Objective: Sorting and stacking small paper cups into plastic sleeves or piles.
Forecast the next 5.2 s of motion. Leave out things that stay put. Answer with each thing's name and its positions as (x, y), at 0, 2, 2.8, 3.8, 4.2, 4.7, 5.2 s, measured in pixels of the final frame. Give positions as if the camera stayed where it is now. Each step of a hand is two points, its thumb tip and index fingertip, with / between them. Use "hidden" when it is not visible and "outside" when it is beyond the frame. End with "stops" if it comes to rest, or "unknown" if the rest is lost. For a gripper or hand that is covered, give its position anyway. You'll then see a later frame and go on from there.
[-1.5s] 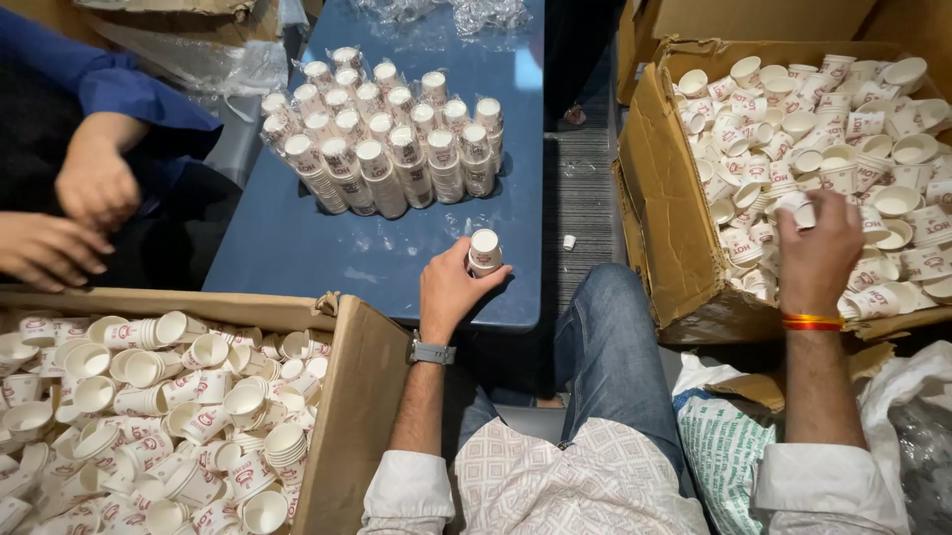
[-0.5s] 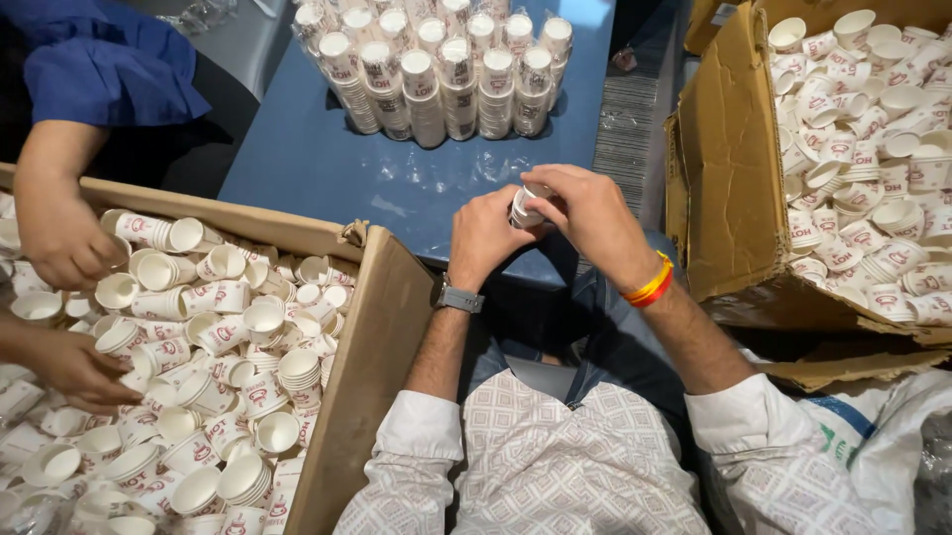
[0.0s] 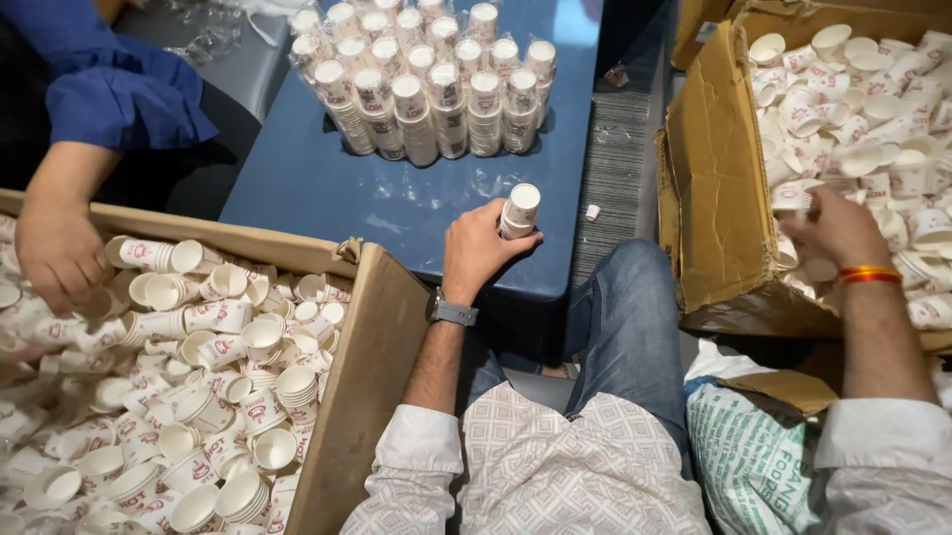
white printed paper cup: hidden hidden (867, 197) (866, 195) (840, 181) (557, 317) (650, 247)
white printed paper cup: hidden hidden hidden hidden hidden (547, 317) (521, 200)
left hand: (538, 236)/(513, 213) (549, 249)/(525, 226) (546, 250)/(521, 228) (547, 247)/(522, 228) (535, 267)/(498, 226) (540, 323)/(530, 285) (532, 205)/(508, 169)
right hand: (781, 222)/(811, 185) (838, 182)/(872, 184) (843, 187)/(883, 179) (830, 199)/(865, 185) (800, 187)/(864, 174) (561, 351)/(556, 324) (656, 249)/(654, 238)

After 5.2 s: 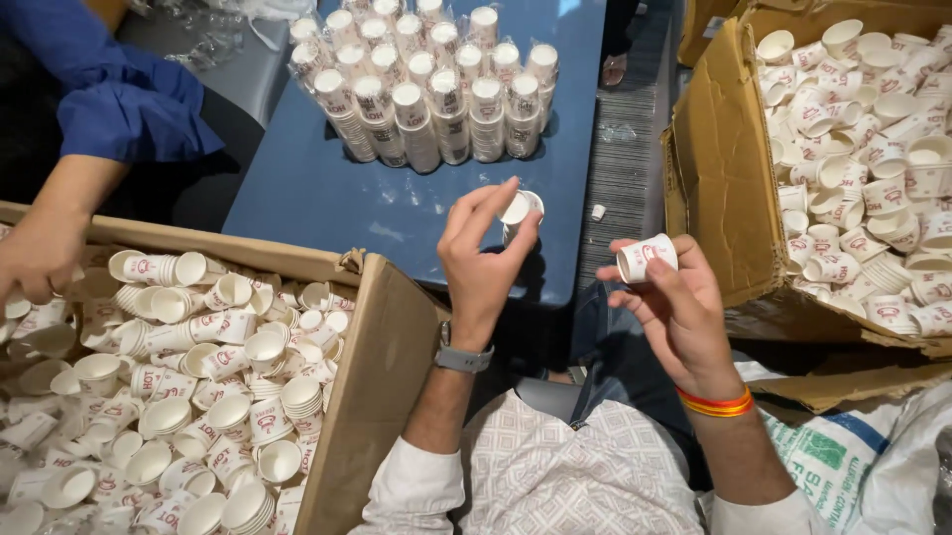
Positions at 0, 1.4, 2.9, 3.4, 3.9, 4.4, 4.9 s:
white printed paper cup: hidden hidden (831, 181) (851, 194) (559, 188) (517, 215) hidden
left hand: (529, 214)/(505, 179) (541, 247)/(518, 211) (545, 249)/(523, 218) (542, 245)/(518, 215) (542, 245)/(519, 213) (535, 248)/(512, 214) (542, 247)/(521, 217)
right hand: (653, 261)/(652, 250) (788, 211)/(814, 185) (852, 187)/(854, 181) (883, 186)/(861, 169) (563, 207)/(585, 176) (639, 181)/(648, 134) (783, 220)/(791, 201)

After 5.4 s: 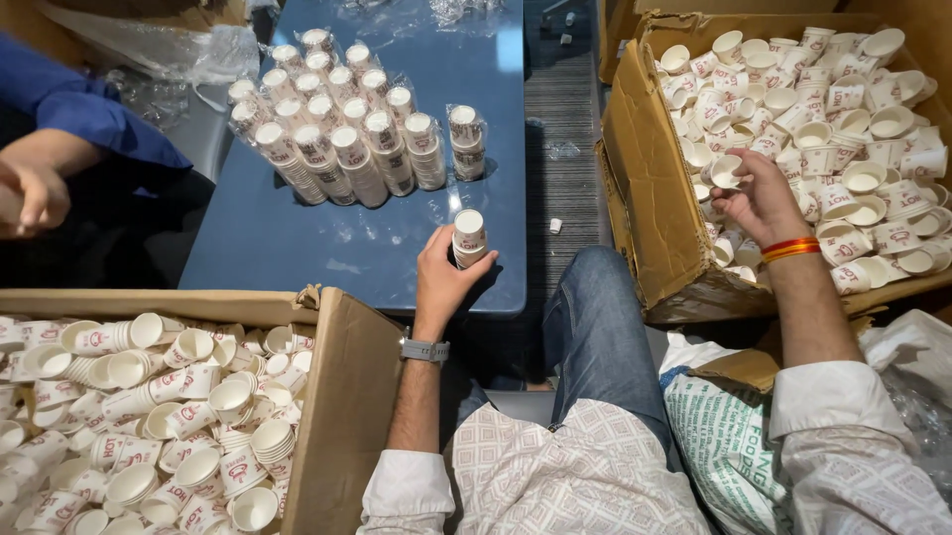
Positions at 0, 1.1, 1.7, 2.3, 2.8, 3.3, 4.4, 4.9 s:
tall stack of paper cups: (469, 239) (468, 240) (469, 240) (467, 238) (463, 237) (465, 241) (418, 190) (460, 257)
white printed paper cup: (727, 171) (467, 228) hidden hidden hidden hidden hidden hidden
white printed paper cup: hidden hidden hidden (755, 165) (758, 152) (502, 199) hidden hidden
left hand: (494, 252)/(469, 230) (488, 259)/(465, 229) (497, 254)/(473, 235) (496, 252)/(473, 233) (491, 250)/(468, 231) (492, 255)/(466, 233) (448, 208)/(419, 194) (482, 272)/(453, 250)
right hand: (735, 166)/(730, 152) (506, 238)/(513, 177) (711, 211)/(707, 195) (761, 165)/(762, 143) (766, 140)/(755, 128) (484, 205)/(488, 187) (734, 218)/(735, 207) (544, 201)/(566, 186)

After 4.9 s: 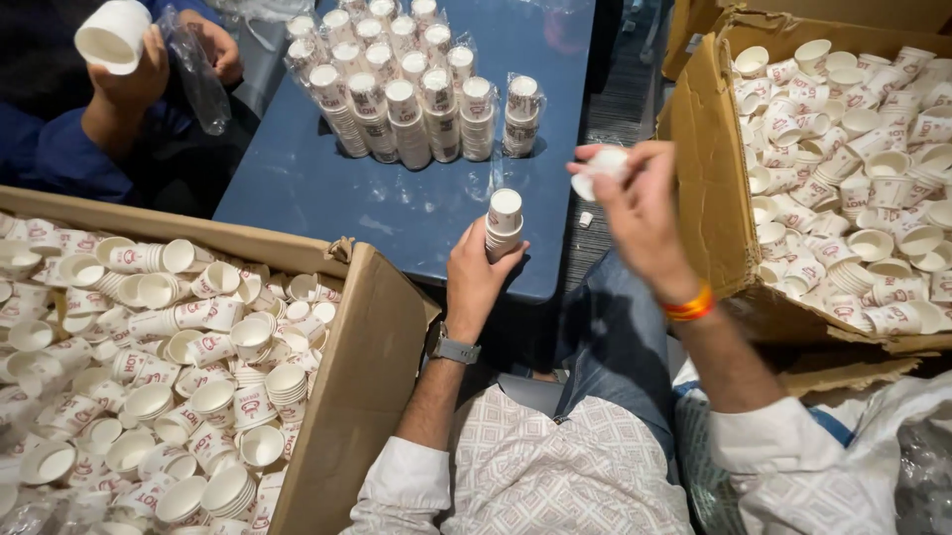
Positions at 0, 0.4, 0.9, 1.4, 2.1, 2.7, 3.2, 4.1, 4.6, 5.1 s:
tall stack of paper cups: (503, 224) (473, 224) (500, 187) (487, 196) (487, 196) (487, 196) (487, 196) (502, 199) (514, 213) (498, 250)
white printed paper cup: (599, 172) (451, 213) hidden hidden hidden hidden hidden hidden hidden hidden
clear plastic sleeve: hidden hidden outside outside (442, 275) (538, 366) (505, 371) (485, 175) (518, 204) (490, 228)
left hand: (525, 242)/(498, 216) (483, 253)/(458, 221) (452, 242)/(414, 218) (351, 281)/(311, 267) (416, 299)/(471, 303) (559, 344)/(575, 337) (551, 332)/(569, 329) (476, 184)/(476, 172) (481, 220)/(480, 177) (495, 217)/(505, 200)
right hand: (605, 174)/(630, 161) (433, 240)/(458, 199) (257, 405)/(263, 391) outside (483, 263)/(503, 237) (578, 342)/(594, 331) (569, 322)/(575, 286) (528, 176)/(524, 204) (518, 226)/(534, 237) (522, 291)/(540, 256)

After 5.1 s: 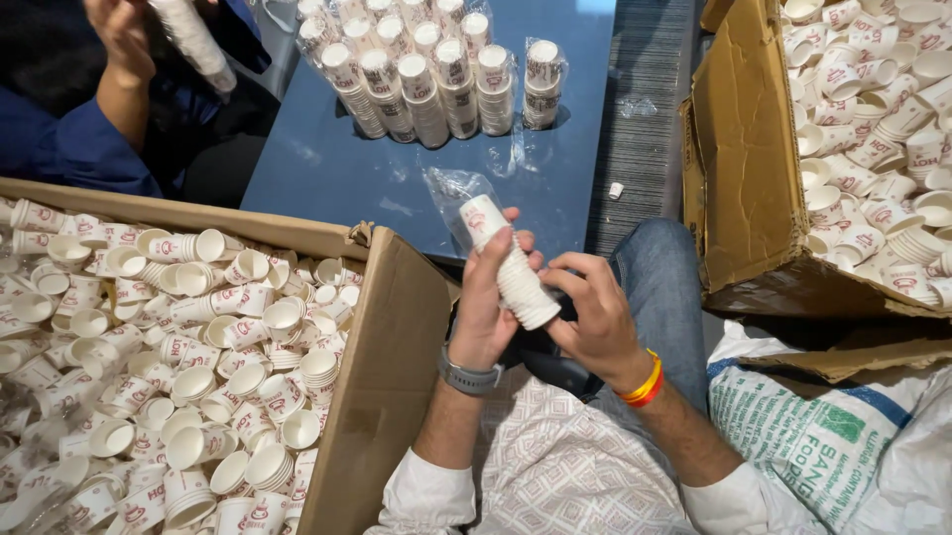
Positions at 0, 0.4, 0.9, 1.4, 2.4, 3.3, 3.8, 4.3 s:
tall stack of paper cups: (507, 263) (521, 283) (535, 276) (619, 264) (606, 285) (540, 92) (518, 85) (520, 84)
clear plastic sleeve: (495, 247) (510, 275) (531, 270) (628, 263) (610, 286) (540, 90) (518, 83) (520, 83)
left hand: (501, 234)/(512, 214) (569, 295)/(553, 264) (590, 338)/(578, 289) (534, 320)/(526, 283) (539, 291)/(513, 266) (507, 194)/(493, 188) (501, 193)/(485, 176) (501, 194)/(484, 173)
right hand: (531, 309)/(548, 276) (558, 302)/(602, 284) (568, 318)/(590, 297) (628, 281)/(644, 226) (566, 299)/(609, 254) (544, 67)/(541, 36) (487, 104)/(529, 29) (494, 97)/(545, 25)

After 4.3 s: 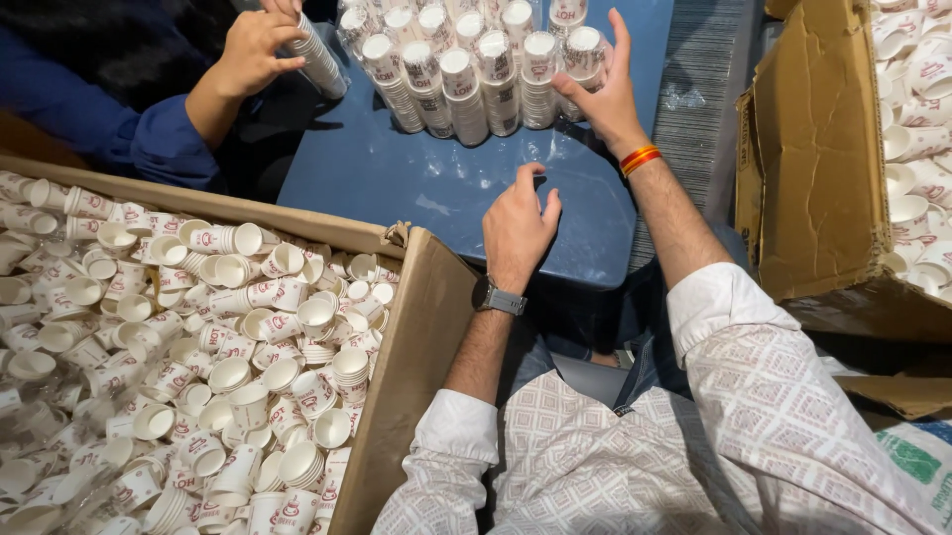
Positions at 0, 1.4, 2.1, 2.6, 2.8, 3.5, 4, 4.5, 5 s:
short stack of paper cups: hidden hidden hidden (947, 162) (944, 152) (523, 206) (529, 205) (507, 196) (513, 202)
left hand: (555, 192)/(539, 169) (552, 192)/(546, 185) (559, 191)/(553, 188) (557, 191)/(550, 185) (572, 196)/(554, 184) (547, 219)/(533, 180) (544, 215)/(541, 178) (522, 202)/(505, 170) (528, 212)/(524, 179)
right hand: (552, 87)/(613, 10) (782, 229)/(784, 201) (901, 218)/(893, 169) outside outside (548, 216)/(541, 210) (559, 211)/(560, 202) (544, 233)/(556, 197) (554, 208)/(556, 196)

